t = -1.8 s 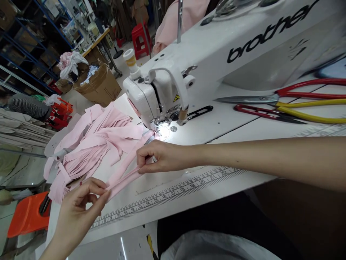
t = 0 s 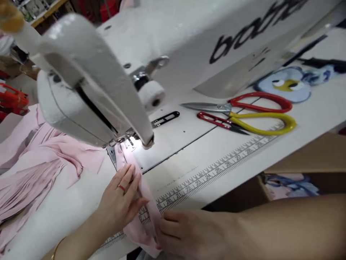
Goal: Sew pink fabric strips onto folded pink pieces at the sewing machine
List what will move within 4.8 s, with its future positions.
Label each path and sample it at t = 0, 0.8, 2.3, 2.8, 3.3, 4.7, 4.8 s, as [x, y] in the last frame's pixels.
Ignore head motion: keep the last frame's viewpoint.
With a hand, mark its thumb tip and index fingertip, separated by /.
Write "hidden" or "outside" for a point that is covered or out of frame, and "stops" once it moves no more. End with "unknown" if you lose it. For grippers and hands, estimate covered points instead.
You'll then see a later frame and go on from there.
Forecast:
pink fabric band: [142, 202] [133, 186] [135, 200] [141, 200] [143, 198] [133, 194] [133, 194]
left hand: [142, 193]/[142, 174] [134, 172]/[132, 155] outside [134, 177]/[139, 169] [131, 173]/[138, 168] stops
right hand: [167, 256]/[174, 252] [145, 199]/[148, 198] [144, 199]/[145, 197] [157, 233]/[167, 232] [156, 233]/[168, 229] [147, 193]/[146, 193] [147, 192]/[146, 192]

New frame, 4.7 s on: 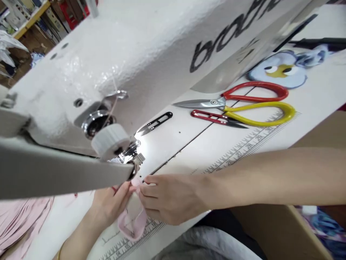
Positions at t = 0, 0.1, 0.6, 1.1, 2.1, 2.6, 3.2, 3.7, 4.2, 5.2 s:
pink fabric band: [134, 209] [134, 209] [129, 202] [123, 186] hidden outside hidden hidden hidden hidden
pink fabric strip: hidden hidden hidden hidden hidden hidden hidden [58, 187] [68, 188] [72, 218]
left hand: [130, 186]/[134, 181] [131, 186]/[135, 180] [126, 180]/[130, 171] [130, 196]/[122, 182] unknown
right hand: [148, 207]/[148, 206] [148, 206]/[147, 205] [139, 186]/[136, 185] [132, 167]/[127, 168] unknown

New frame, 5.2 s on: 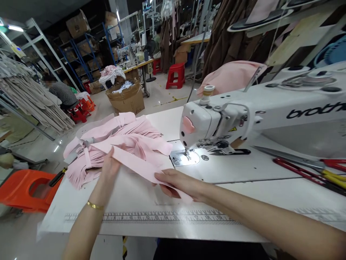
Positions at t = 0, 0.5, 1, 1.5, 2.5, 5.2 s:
pink fabric strip: [146, 170] [185, 176] [177, 178] [185, 174] [200, 173] [174, 161]
left hand: [114, 147]/[122, 146] [183, 184]/[171, 162] [169, 179]/[171, 170] [186, 165]/[185, 169] [199, 163]/[196, 168] [191, 155]/[186, 158]
right hand: [155, 173]/[159, 186] [237, 214]/[221, 188] [201, 201]/[189, 175] [210, 184]/[198, 174] [229, 179]/[214, 179] [239, 194]/[227, 197]

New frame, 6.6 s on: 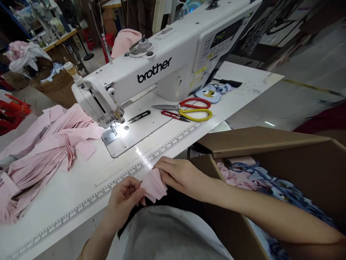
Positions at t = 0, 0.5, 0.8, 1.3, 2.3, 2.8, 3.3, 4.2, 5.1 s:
pink fabric strip: [154, 186] [149, 208] [149, 205] [154, 206] [137, 198] [138, 202] [143, 192] [147, 221] [141, 202]
left hand: [146, 187]/[140, 193] [144, 197]/[144, 199] [145, 194]/[148, 196] [148, 194]/[149, 201] [142, 183]/[139, 191] [142, 182]/[143, 189] [145, 191]/[146, 190] [152, 201]/[153, 213] [134, 188]/[135, 195]
right hand: [158, 174]/[153, 179] [146, 192]/[150, 192] [146, 194]/[150, 192] [147, 188]/[150, 189] [145, 211]/[143, 189] [151, 197]/[146, 198] [148, 187]/[148, 189] [153, 203]/[162, 205] [143, 188]/[143, 195]

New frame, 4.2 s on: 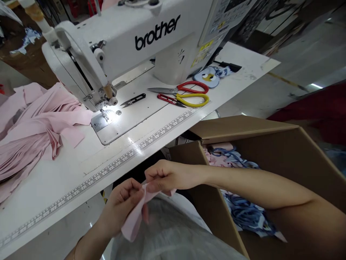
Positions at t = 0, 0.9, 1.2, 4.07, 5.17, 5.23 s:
pink fabric strip: [138, 208] [132, 189] [114, 160] [113, 154] [112, 149] [112, 148]
left hand: [144, 188]/[144, 199] [126, 176]/[127, 183] [103, 129]/[102, 132] unknown
right hand: [145, 191]/[154, 191] [136, 176]/[135, 182] [111, 137]/[109, 137] [121, 182]/[122, 184] [129, 180]/[124, 184] [130, 180]/[124, 183]

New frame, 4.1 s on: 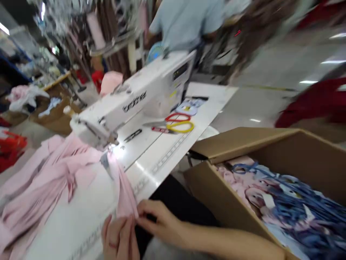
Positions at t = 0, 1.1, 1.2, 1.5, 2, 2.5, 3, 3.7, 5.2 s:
pink fabric strip: [124, 191] [123, 186] [123, 185] [122, 181] [126, 183] [127, 184] [128, 188] [123, 181] [117, 197]
right hand: [135, 222]/[137, 225] [143, 218]/[139, 224] [144, 218]/[139, 223] [141, 205]/[141, 206] [142, 207]/[147, 205] [141, 210]/[147, 212] [144, 207]/[144, 207] [126, 180]/[131, 183] [132, 213]/[122, 202]

